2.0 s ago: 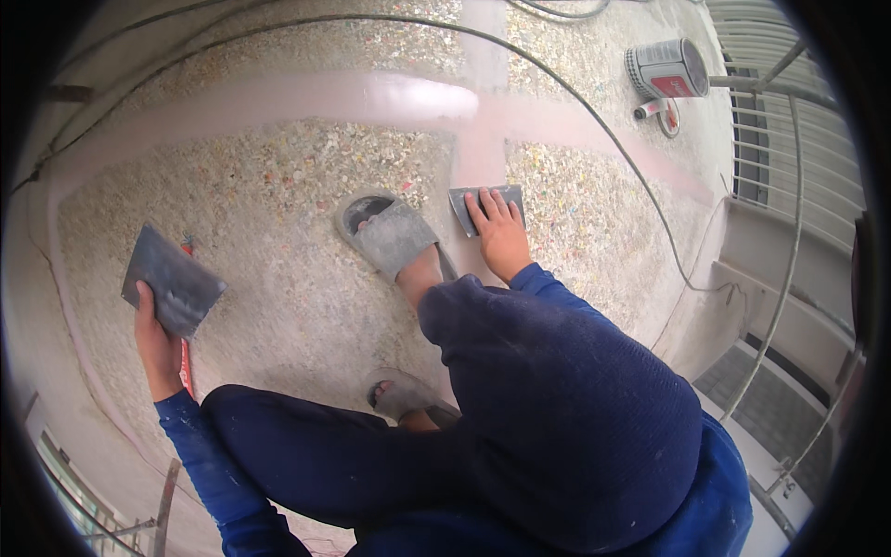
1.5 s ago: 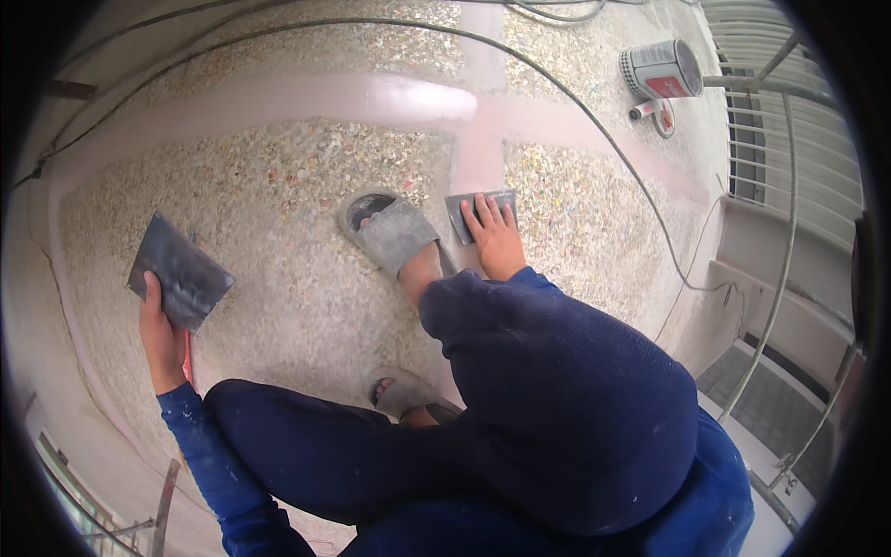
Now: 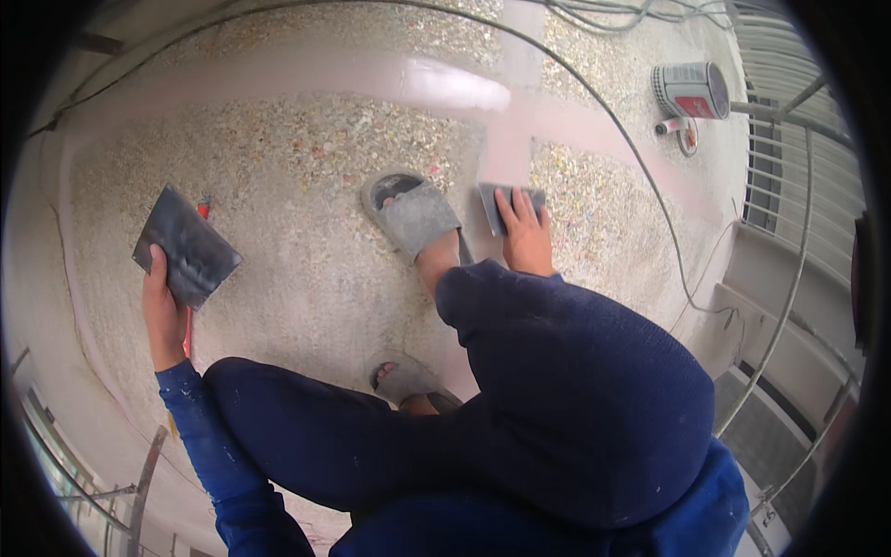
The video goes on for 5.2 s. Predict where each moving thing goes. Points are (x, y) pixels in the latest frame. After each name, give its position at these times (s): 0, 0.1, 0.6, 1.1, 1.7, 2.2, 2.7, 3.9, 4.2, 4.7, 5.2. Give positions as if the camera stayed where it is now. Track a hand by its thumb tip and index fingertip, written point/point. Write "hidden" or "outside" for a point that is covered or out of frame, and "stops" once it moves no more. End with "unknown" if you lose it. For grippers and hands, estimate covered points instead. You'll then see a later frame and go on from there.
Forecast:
larger rectangular metal scraper: (188, 248) (191, 246) (197, 229) (218, 243) (215, 267) (208, 201) (91, 311) (72, 429) (71, 412) (121, 357) (137, 363)
smaller rectangular metal scraper: (512, 209) (506, 200) (520, 189) (536, 178) (507, 206) (490, 42) (102, 360) (88, 369) (73, 379) hidden hidden
left hand: (153, 247)/(179, 232) (157, 243)/(183, 229) (165, 229)/(195, 224) (177, 243)/(198, 218) (177, 260)/(197, 236) (150, 223)/(178, 176) (85, 332)/(90, 282) (89, 467)/(56, 387) (89, 451)/(61, 373) (86, 389)/(96, 305) (88, 394)/(104, 297)
right hand: (510, 229)/(500, 195) (509, 217)/(496, 182) (520, 243)/(504, 212) (548, 199)/(533, 168) (501, 223)/(487, 195) (551, 119)/(450, 37) (181, 348)/(99, 408) (55, 377)/(65, 326) (48, 389)/(49, 339) unknown

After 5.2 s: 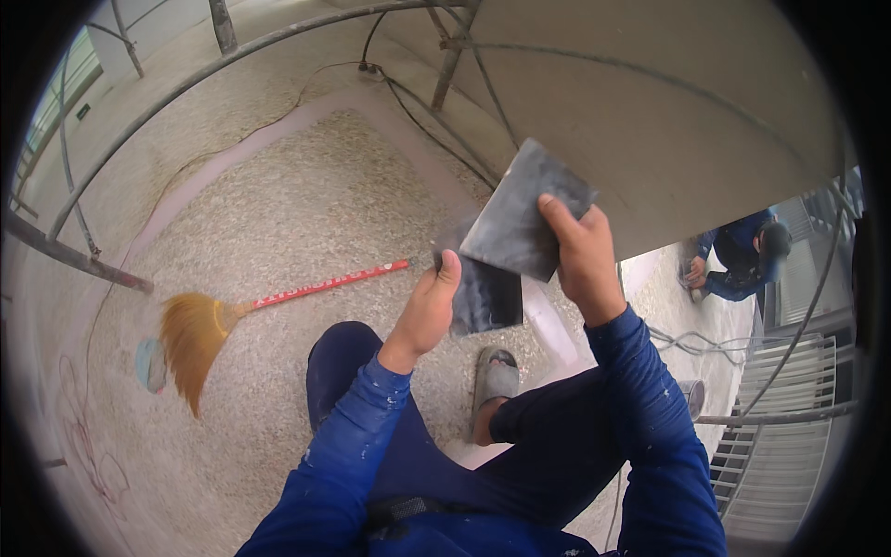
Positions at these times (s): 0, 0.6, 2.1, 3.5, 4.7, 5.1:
larger rectangular metal scraper: (480, 285) (453, 284) (427, 257) (427, 262) (445, 275) (466, 273)
smaller rectangular metal scraper: (529, 212) (527, 222) (438, 356) (544, 233) (524, 246) (516, 281)
left hand: (449, 249)/(472, 249) (484, 277)/(490, 293) (428, 269)/(447, 251) (415, 236)/(422, 221) (430, 239)/(399, 215) (472, 252)/(439, 216)
right hand: (548, 200)/(535, 193) (535, 214)/(525, 211) (454, 330)/(442, 311) (545, 216)/(526, 181) (529, 194)/(483, 204) (499, 226)/(453, 241)

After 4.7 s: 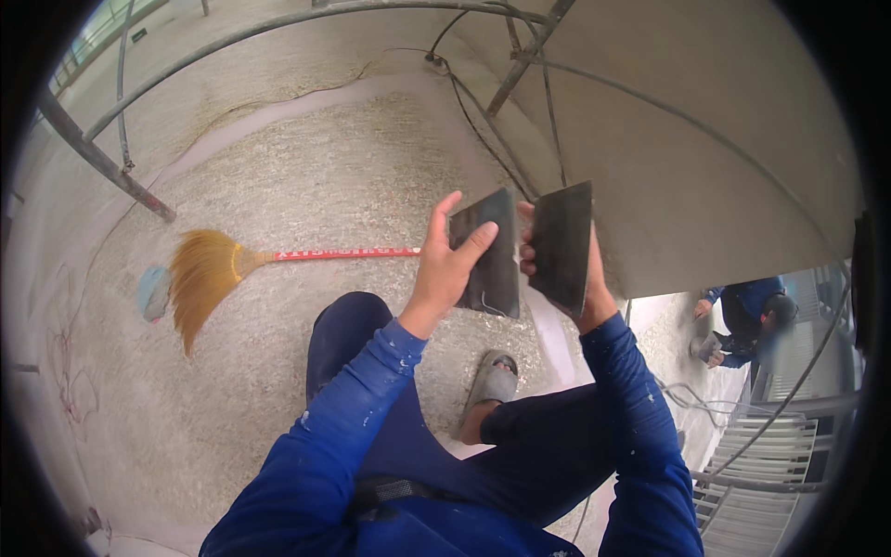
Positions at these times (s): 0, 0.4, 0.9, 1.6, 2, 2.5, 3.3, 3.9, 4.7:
larger rectangular metal scraper: (486, 256) (508, 258) (525, 263) (497, 239) (508, 239) (516, 252) (519, 253) (386, 177) (428, 184)
smaller rectangular metal scraper: (561, 248) (547, 278) (565, 242) (546, 224) (544, 228) (545, 228) (555, 221) (529, 202) (501, 249)
left hand: (483, 219)/(454, 193) (519, 239)/(494, 200) (531, 244)/(506, 198) (502, 213)/(462, 182) (512, 233)/(485, 189) (518, 236)/(493, 191) (521, 250)/(504, 207) (354, 181)/(383, 168) (402, 190)/(456, 179)
right hand: (577, 202)/(532, 202) (543, 224)/(497, 229) (552, 209)/(510, 207) (519, 203)/(498, 195) (519, 205)/(498, 191) (498, 209)/(480, 191) (525, 196)/(511, 192) (561, 192)/(540, 190) (527, 228)/(510, 228)

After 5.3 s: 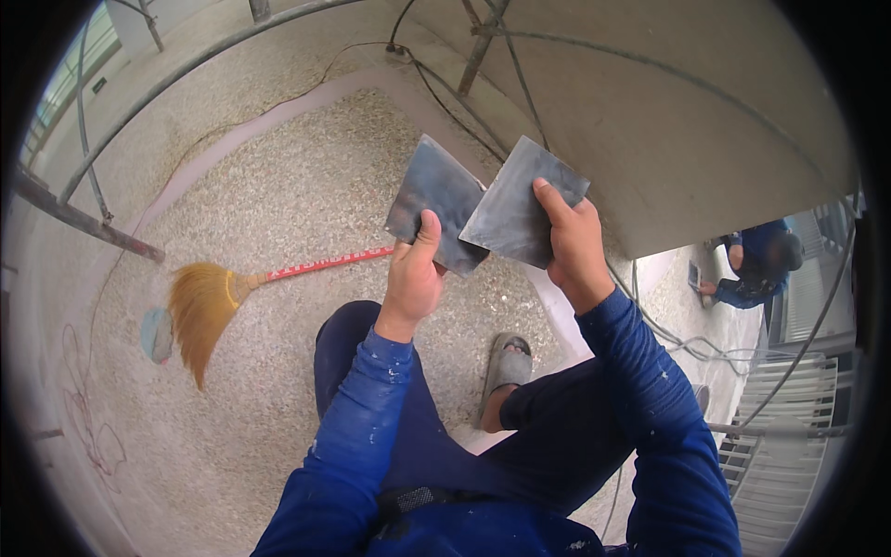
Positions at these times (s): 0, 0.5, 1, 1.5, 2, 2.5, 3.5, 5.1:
larger rectangular metal scraper: (439, 203) (445, 222) (429, 213) (482, 213) (503, 226) (479, 213) (375, 202) (279, 238)
smaller rectangular metal scraper: (525, 203) (520, 227) (486, 197) (541, 164) (546, 163) (523, 171) (423, 264) (362, 185)
left hand: (425, 211)/(451, 192) (415, 200)/(445, 198) (404, 189)/(431, 177) (479, 199)/(446, 178) (503, 214)/(454, 190) (480, 197)/(436, 178) (349, 194)/(376, 174) (256, 238)/(275, 233)
right hand: (541, 180)/(529, 180) (517, 241)/(495, 209) (519, 227)/(488, 192) (543, 149)/(518, 152) (512, 165)/(506, 153) (510, 178)/(509, 161) (461, 279)/(421, 242) (363, 180)/(365, 175)

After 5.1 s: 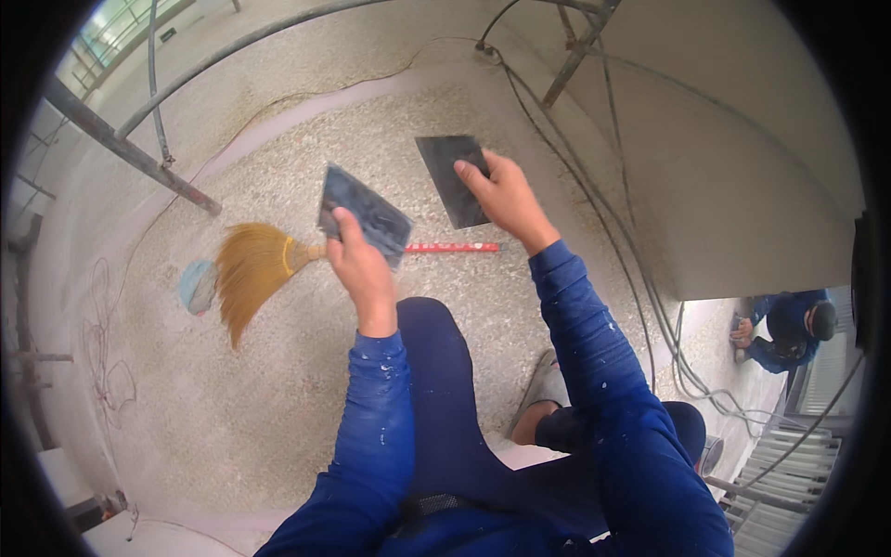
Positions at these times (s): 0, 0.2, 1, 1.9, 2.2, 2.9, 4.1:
larger rectangular metal scraper: (365, 216) (328, 233) (628, 298) (641, 382) (515, 442) outside (535, 523)
smaller rectangular metal scraper: (457, 180) (444, 238) (752, 344) (670, 335) (591, 327) outside (578, 456)
straw broom with red handle: (331, 251) (331, 251) (331, 251) (331, 251) (331, 251) (339, 255) (689, 379)
left hand: (342, 211)/(360, 210) (311, 232)/(305, 214) (624, 268)/(641, 274) (665, 364)/(650, 350) (518, 490)/(509, 418) outside (554, 531)/(583, 456)
right hand: (460, 174)/(460, 170) (448, 247)/(457, 246) (762, 343)/(754, 340) (659, 366)/(626, 378) (604, 347)/(588, 347) (454, 246)/(451, 222) (667, 481)/(667, 459)

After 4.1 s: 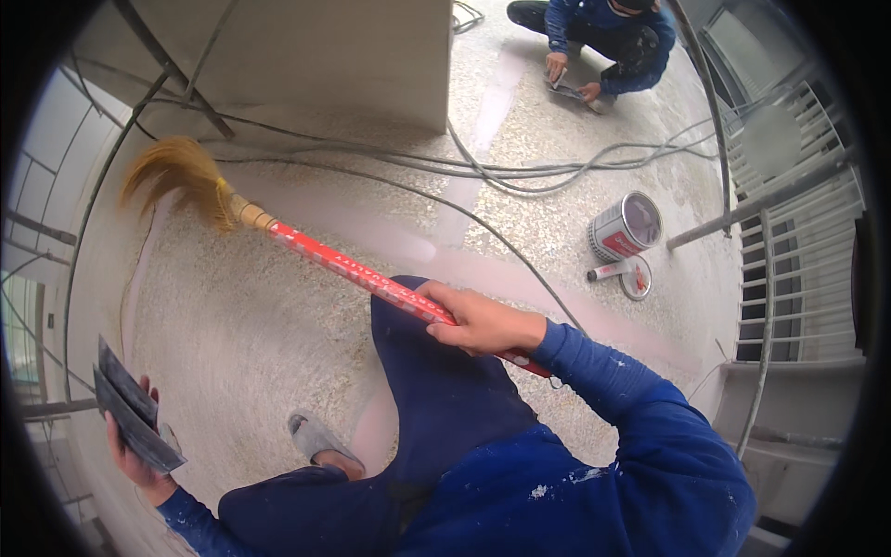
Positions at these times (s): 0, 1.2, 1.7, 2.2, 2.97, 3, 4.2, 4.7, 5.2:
larger rectangular metal scraper: (136, 425) (87, 410) (113, 464) (109, 468) (113, 506) (113, 509) (128, 505) (103, 462) (78, 402)
smaller rectangular metal scraper: (128, 383) (67, 378) (93, 440) (91, 440) (96, 482) (94, 483) (108, 480) (121, 426) (179, 308)
straw broom with red handle: (290, 237) (133, 427) (154, 490) (150, 504) (154, 552) (154, 554) (165, 540) (138, 497) (111, 439)
bunch of grey electrical cables: (466, 170) (457, 177) (459, 171) (474, 170) (480, 140) (481, 141) (481, 148) (493, 136) (481, 135)
left hand: (109, 416)/(120, 381) (82, 426)/(74, 421) (109, 484)/(97, 476) (109, 486)/(95, 477) (125, 516)/(106, 507) (126, 517)/(106, 508) (138, 512)/(120, 509) unknown
right hand: (432, 332)/(419, 306) (451, 229)/(456, 205) (457, 200)/(453, 163) (467, 178)/(472, 164) (476, 143)/(483, 135) (478, 142)/(484, 135) (479, 163)/(487, 159) (494, 140)/(498, 142) (395, 214)/(382, 212)

